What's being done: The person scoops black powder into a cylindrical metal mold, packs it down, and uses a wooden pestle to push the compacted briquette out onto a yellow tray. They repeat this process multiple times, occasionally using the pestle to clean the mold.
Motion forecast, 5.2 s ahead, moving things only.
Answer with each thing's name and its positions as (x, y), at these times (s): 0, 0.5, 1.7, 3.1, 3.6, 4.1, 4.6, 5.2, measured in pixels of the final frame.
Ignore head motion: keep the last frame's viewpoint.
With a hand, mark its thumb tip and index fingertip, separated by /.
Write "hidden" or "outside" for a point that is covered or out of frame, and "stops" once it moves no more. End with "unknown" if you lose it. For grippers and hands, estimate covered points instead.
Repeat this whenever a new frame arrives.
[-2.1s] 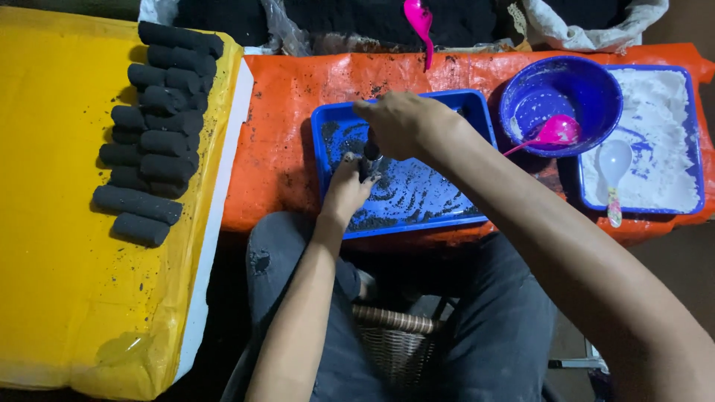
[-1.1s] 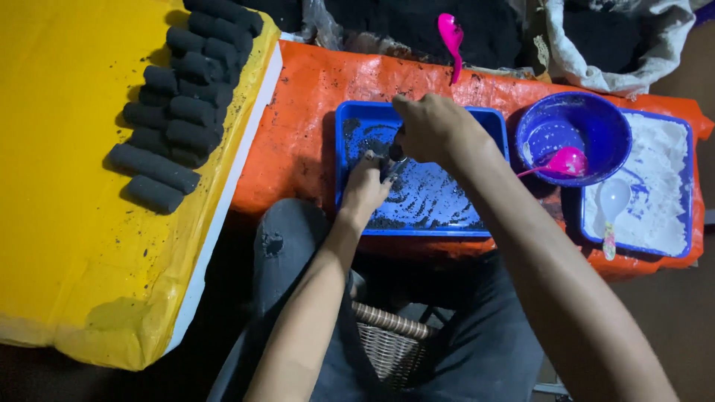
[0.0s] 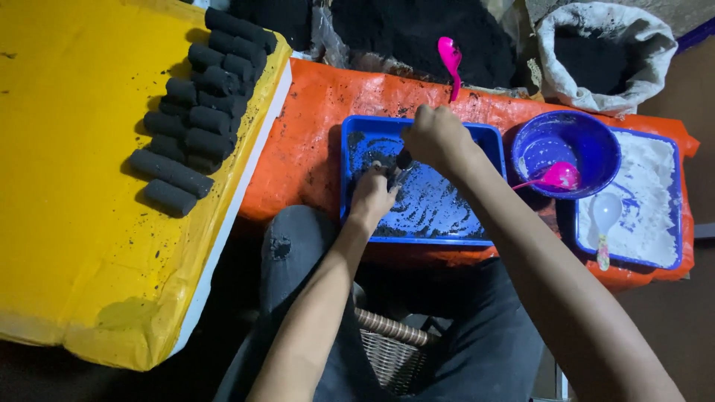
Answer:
cylindrical metal mold: (395, 176) (401, 174) (428, 180) (388, 167) (408, 172) (403, 176) (414, 169) (426, 172)
dark wooden pestle: (411, 148) (453, 167) (430, 232) (411, 131) (435, 137) (426, 142) (483, 168) (458, 219)
left hand: (399, 184)/(391, 178) (402, 185)/(391, 169) (434, 158)/(430, 155) (399, 174)/(394, 167) (421, 176)/(416, 164) (413, 180)/(410, 170) (410, 165)/(403, 164) (430, 147)/(414, 150)
right hand: (408, 134)/(423, 123) (457, 152)/(468, 161) (417, 243)/(432, 232) (404, 130)/(422, 136) (430, 137)/(443, 143) (418, 140)/(424, 140) (487, 160)/(485, 171) (445, 232)/(462, 213)

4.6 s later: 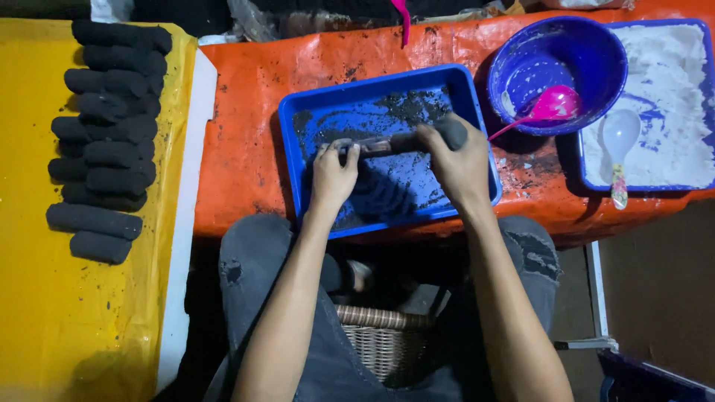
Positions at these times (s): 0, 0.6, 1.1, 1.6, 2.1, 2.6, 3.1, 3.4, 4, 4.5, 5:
cylindrical metal mold: (362, 147) (363, 155) (364, 160) (363, 159) (360, 162) (356, 159) (365, 170) (367, 171) (367, 174) (367, 172) (384, 182)
dark wooden pestle: (422, 140) (407, 207) (398, 214) (395, 217) (392, 219) (391, 218) (391, 228) (390, 228) (386, 228) (383, 224) (395, 227)
short black briquette: hidden hidden hidden hidden hidden hidden hidden hidden hidden (354, 139) (368, 146)
left hand: (355, 145)/(349, 144) (354, 127)/(347, 131) (354, 133)/(346, 132) (359, 133)/(355, 133) (358, 128)/(358, 129) (353, 125)/(355, 134) (377, 140)/(375, 158) (386, 152)/(378, 165) (384, 160)/(376, 168) (386, 160)/(376, 168) (405, 171)/(396, 181)
right hand: (423, 129)/(426, 142) (393, 225)/(412, 197) (380, 229)/(401, 206) (379, 230)/(398, 208) (375, 232)/(395, 215) (377, 229)/(396, 217) (380, 240)/(396, 248) (379, 240)/(398, 252) (376, 244)/(388, 260) (384, 236)/(383, 262) (384, 222)/(386, 246)

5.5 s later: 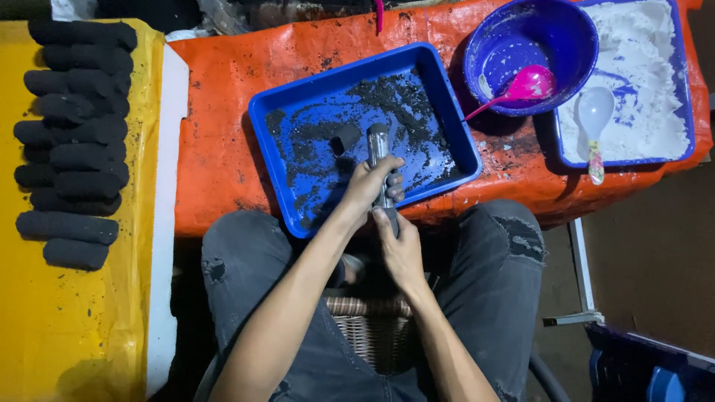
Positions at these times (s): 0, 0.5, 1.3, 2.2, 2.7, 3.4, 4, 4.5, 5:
cylindrical metal mold: (380, 165) (381, 166) (359, 157) (349, 156) (348, 156) (349, 154) (350, 154) (353, 159) (365, 169)
dark wooden pestle: (388, 218) (383, 218) (385, 223) (375, 233) (374, 231) (372, 236) (374, 239) (424, 167) (414, 116)
left hand: (404, 158)/(393, 168) (404, 155)/(393, 168) (367, 124)/(369, 141) (349, 118)/(356, 134) (351, 119)/(353, 132) (351, 120)/(356, 131) (351, 120)/(358, 130) (373, 128)/(364, 141) (389, 162)/(378, 161)
right hand: (378, 210)/(377, 234) (383, 200)/(381, 233) (373, 237)/(381, 256) (375, 262)/(381, 280) (375, 261)/(380, 283) (391, 258)/(374, 283) (367, 274)/(374, 278) (422, 199)/(443, 206) (402, 126)/(412, 123)

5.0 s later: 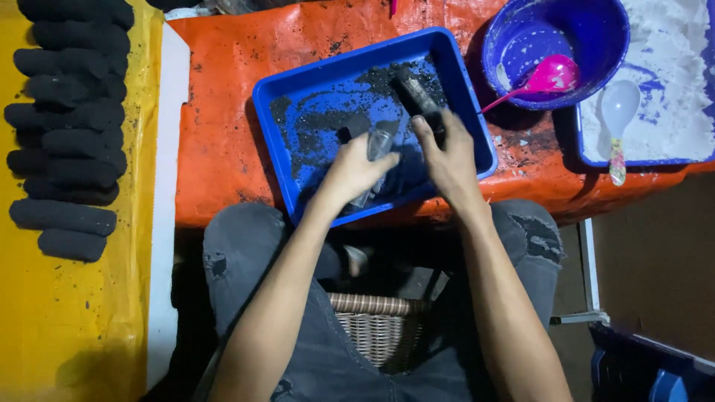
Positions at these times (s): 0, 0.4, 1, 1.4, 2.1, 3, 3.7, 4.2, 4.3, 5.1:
cylindrical metal mold: (371, 163) (373, 170) (361, 167) (358, 189) stops
short black briquette: (354, 127) (354, 127) (354, 127) (354, 127) (356, 127) (329, 131) outside outside outside (16, 243)
left hand: (397, 157)/(386, 155) (389, 178)/(377, 151) (370, 180)/(363, 147) (369, 180)/(361, 157) (349, 154)/(372, 116) (338, 157)/(324, 122) outside outside outside (17, 274)/outside
right hand: (414, 119)/(423, 116) (390, 139)/(392, 149) (403, 133)/(405, 137) (416, 150)/(418, 131) (406, 152)/(416, 127) (407, 153)/(414, 136) (410, 154)/(417, 142) (408, 155)/(418, 147) (408, 153)/(421, 150) (407, 154)/(418, 142)

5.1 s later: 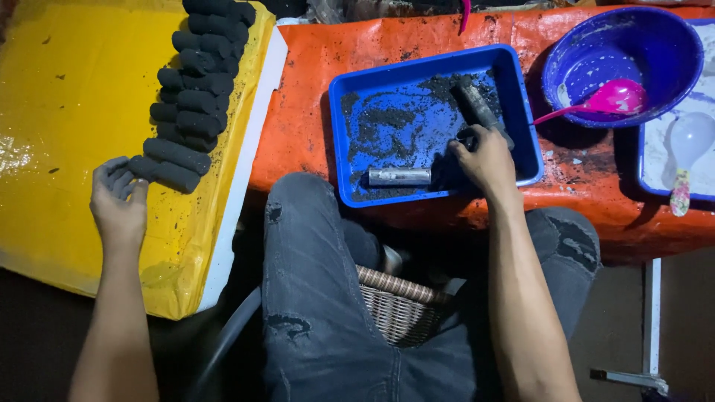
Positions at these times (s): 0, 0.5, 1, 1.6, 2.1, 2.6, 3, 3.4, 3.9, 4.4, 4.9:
cylindrical metal mold: (399, 176) (399, 176) (399, 176) (400, 162) (381, 92) (356, 64) (355, 62) (350, 60) (358, 67) (356, 59) (361, 76)
dark wooden pestle: (483, 114) (483, 114) (483, 114) (483, 114) (483, 114) (483, 114) (483, 114) (483, 114) (465, 106) (393, 127) (393, 127)
blue rectangular tray with black powder: (435, 126) (435, 126) (435, 126) (435, 126) (435, 126) (435, 126) (435, 126) (435, 126) (422, 127) (423, 124) (418, 130)
left hand: (146, 181)/(127, 162) (149, 179)/(131, 159) (231, 91)/(250, 76) (391, 179)/(395, 155) (390, 100)/(380, 87) (363, 72)/(352, 69) (361, 71)/(349, 64) (357, 68)/(349, 68) (364, 76)/(355, 69) (353, 66)/(353, 62) (365, 73)/(350, 73)
right hand: (450, 143)/(463, 136) (451, 142)/(462, 139) (467, 145)/(468, 135) (453, 130)/(464, 130) (438, 113)/(441, 131) (398, 101)/(426, 73) (349, 126)/(350, 94) (357, 157)/(360, 166) (462, 121)/(471, 93) (450, 76)/(471, 54) (433, 95)/(434, 78)

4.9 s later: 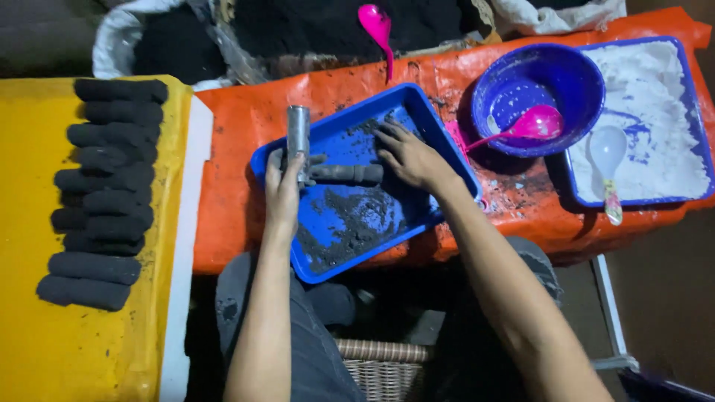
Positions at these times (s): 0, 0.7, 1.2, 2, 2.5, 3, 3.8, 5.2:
cylindrical metal mold: (298, 144) (274, 154) (284, 157) (305, 217) (308, 229) (302, 224) (301, 223) (349, 226)
left hand: (303, 148)/(286, 144) (292, 159)/(264, 147) (301, 170)/(284, 151) (323, 224)/(302, 210) (325, 232)/(306, 220) (322, 228)/(298, 216) (320, 228)/(298, 214) (358, 237)/(343, 207)
right hand: (376, 152)/(373, 134) (330, 235)/(339, 200) (316, 268)/(320, 260) (317, 260)/(334, 220) (318, 300)/(313, 286) (363, 244)/(393, 229) (312, 285)/(322, 276) (409, 155)/(406, 187)

